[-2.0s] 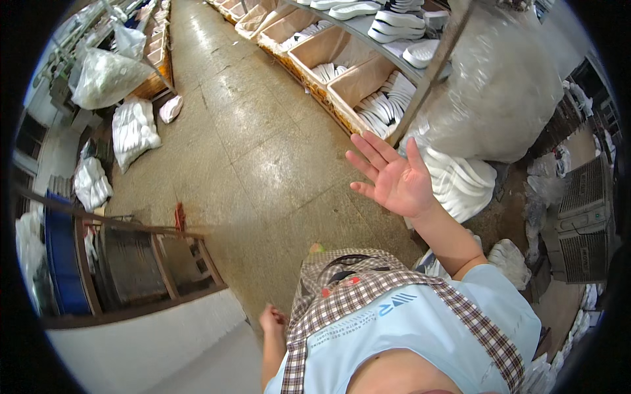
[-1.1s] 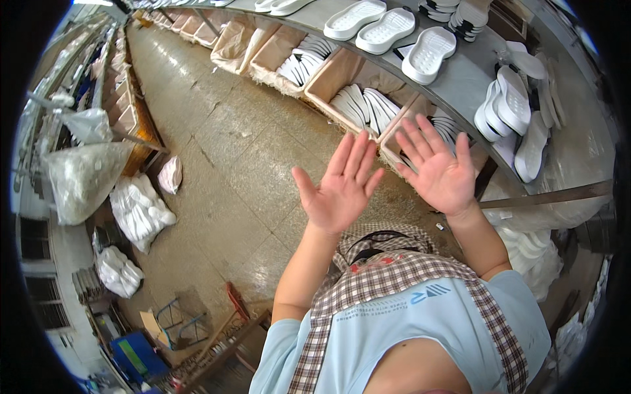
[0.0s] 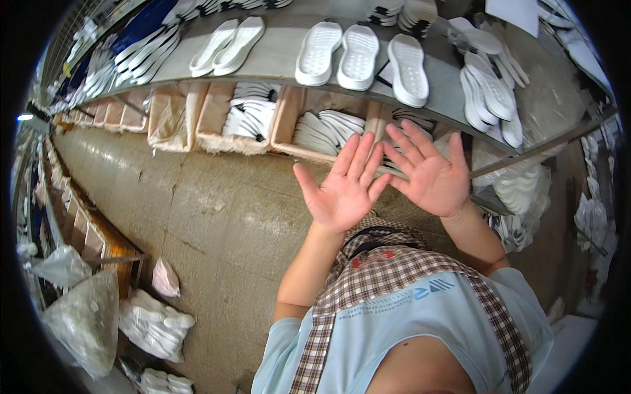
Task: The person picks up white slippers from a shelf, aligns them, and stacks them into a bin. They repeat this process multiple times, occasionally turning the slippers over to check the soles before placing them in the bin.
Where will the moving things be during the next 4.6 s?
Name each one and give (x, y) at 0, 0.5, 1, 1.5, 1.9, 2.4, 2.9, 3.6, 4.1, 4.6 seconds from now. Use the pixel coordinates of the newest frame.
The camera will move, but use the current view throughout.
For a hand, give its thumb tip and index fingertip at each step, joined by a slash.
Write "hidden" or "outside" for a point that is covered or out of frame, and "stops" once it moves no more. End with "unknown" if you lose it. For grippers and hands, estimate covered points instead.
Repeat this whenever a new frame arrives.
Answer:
stack of white shoe soles with black trim: (386, 12) (386, 12) (386, 12) (386, 12) (382, 9) (383, 9) (381, 2) (376, 18) (236, 194) (205, 234)
right hand: (456, 135)/(401, 123) (357, 198)/(365, 164) (418, 100)/(414, 119) (380, 14)/(381, 16) (378, 9)/(377, 18) (379, 13)/(380, 19) (382, 5)/(382, 9) (418, 51)/(400, 56) (317, 233)/(325, 176) (287, 197)/(275, 178)

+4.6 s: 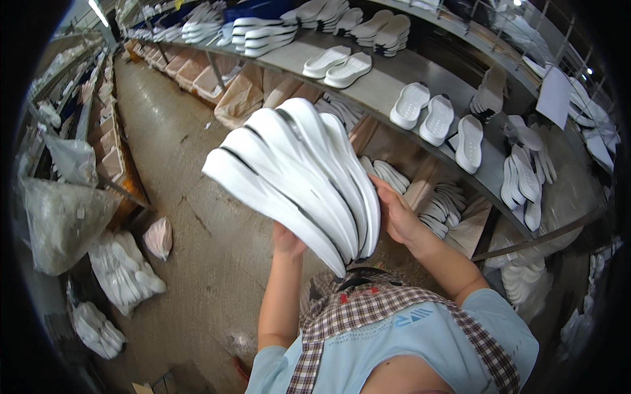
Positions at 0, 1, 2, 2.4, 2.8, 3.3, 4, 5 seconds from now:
stack of white shoe soles with black trim: (301, 182) (298, 227) (296, 228) (372, 182) (485, 128) (486, 126) (487, 123) (373, 93)
left hand: (274, 209)/(297, 182) (286, 236)/(311, 222) (289, 234)/(310, 225) (324, 212)/(335, 202) (464, 135)/(455, 137) (491, 133)/(473, 119) (466, 129)/(452, 119) (180, 192)/(189, 175)
right hand: (380, 186)/(363, 175) (350, 207)/(337, 195) (369, 209)/(339, 201) (407, 189)/(375, 192) (499, 150)/(475, 151) (504, 148)/(488, 143) (532, 181)/(529, 170) (229, 142)/(212, 154)

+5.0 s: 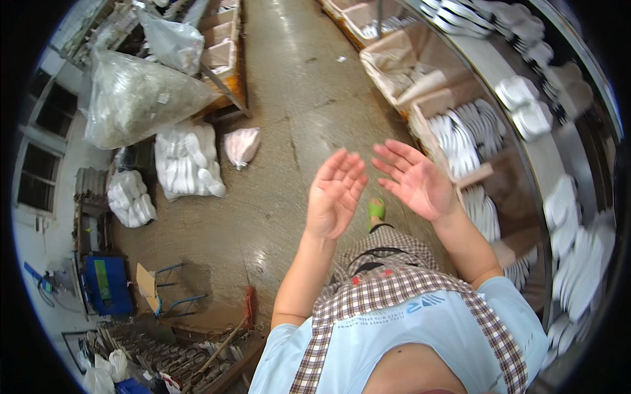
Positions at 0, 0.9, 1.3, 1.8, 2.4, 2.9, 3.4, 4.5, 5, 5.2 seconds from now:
left hand: (328, 181)/(345, 156) (284, 15)/(287, 21) outside outside outside outside outside outside outside outside
right hand: (426, 156)/(388, 145) outside outside outside outside outside outside outside outside outside

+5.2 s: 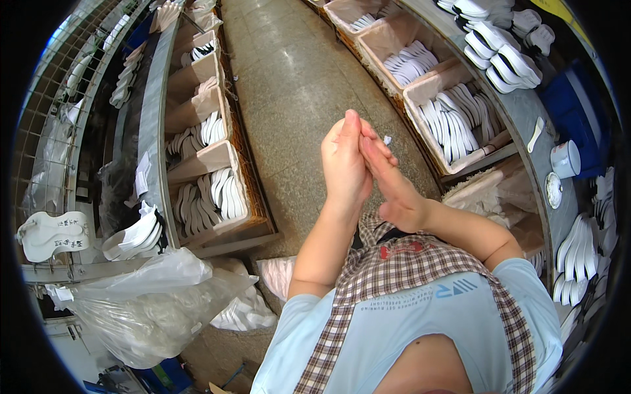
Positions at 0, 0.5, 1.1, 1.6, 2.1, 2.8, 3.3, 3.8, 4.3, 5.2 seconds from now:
left hand: (355, 127)/(371, 125) (368, 119)/(377, 107) (399, 151)/(389, 101) (416, 153)/(392, 108) (415, 168)/(414, 154) (407, 156)/(411, 157) (421, 143)/(405, 110) (377, 125)/(375, 157) (418, 126)/(404, 103) (436, 102)/(449, 97)
right hand: (381, 204)/(361, 142) (414, 154)/(362, 145) (445, 125)/(380, 116) (452, 132)/(381, 112) (412, 151)/(378, 148) (406, 158)/(381, 155) (384, 117)/(361, 118) (383, 172)/(363, 143) (437, 112)/(405, 102) (582, 103)/(581, 109)

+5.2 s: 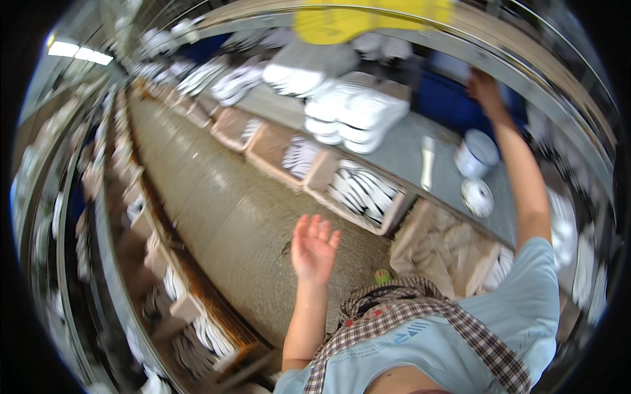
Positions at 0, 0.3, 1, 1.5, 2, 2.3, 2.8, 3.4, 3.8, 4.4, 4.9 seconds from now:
left hand: (295, 231)/(305, 218) (303, 223)/(310, 214) (283, 226)/(299, 207) (238, 274)/(253, 251) (236, 291)/(248, 275) (226, 283)/(245, 303) (287, 261)/(291, 256) (315, 261)/(308, 240) (334, 266)/(324, 244) (277, 233)/(299, 209) (231, 293)/(247, 270)
right hand: (464, 77)/(467, 82) (477, 90)/(474, 86) (443, 95)/(438, 86) (249, 275)/(246, 256) (232, 291)/(234, 273) (250, 300)/(238, 289) (264, 258)/(267, 266) (341, 199)/(327, 187) (485, 93)/(485, 93) (481, 77)/(477, 72) (255, 305)/(240, 295)

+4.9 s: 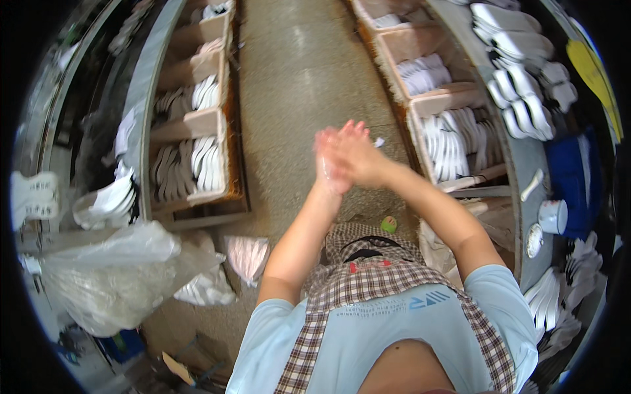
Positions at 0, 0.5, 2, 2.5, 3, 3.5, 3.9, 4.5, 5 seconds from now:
left hand: (321, 129)/(356, 121) (257, 220)/(251, 212) (250, 20)/(246, 25) outside outside outside outside outside outside
right hand: (336, 160)/(326, 139) (370, 151)/(369, 139) outside outside outside outside outside outside outside

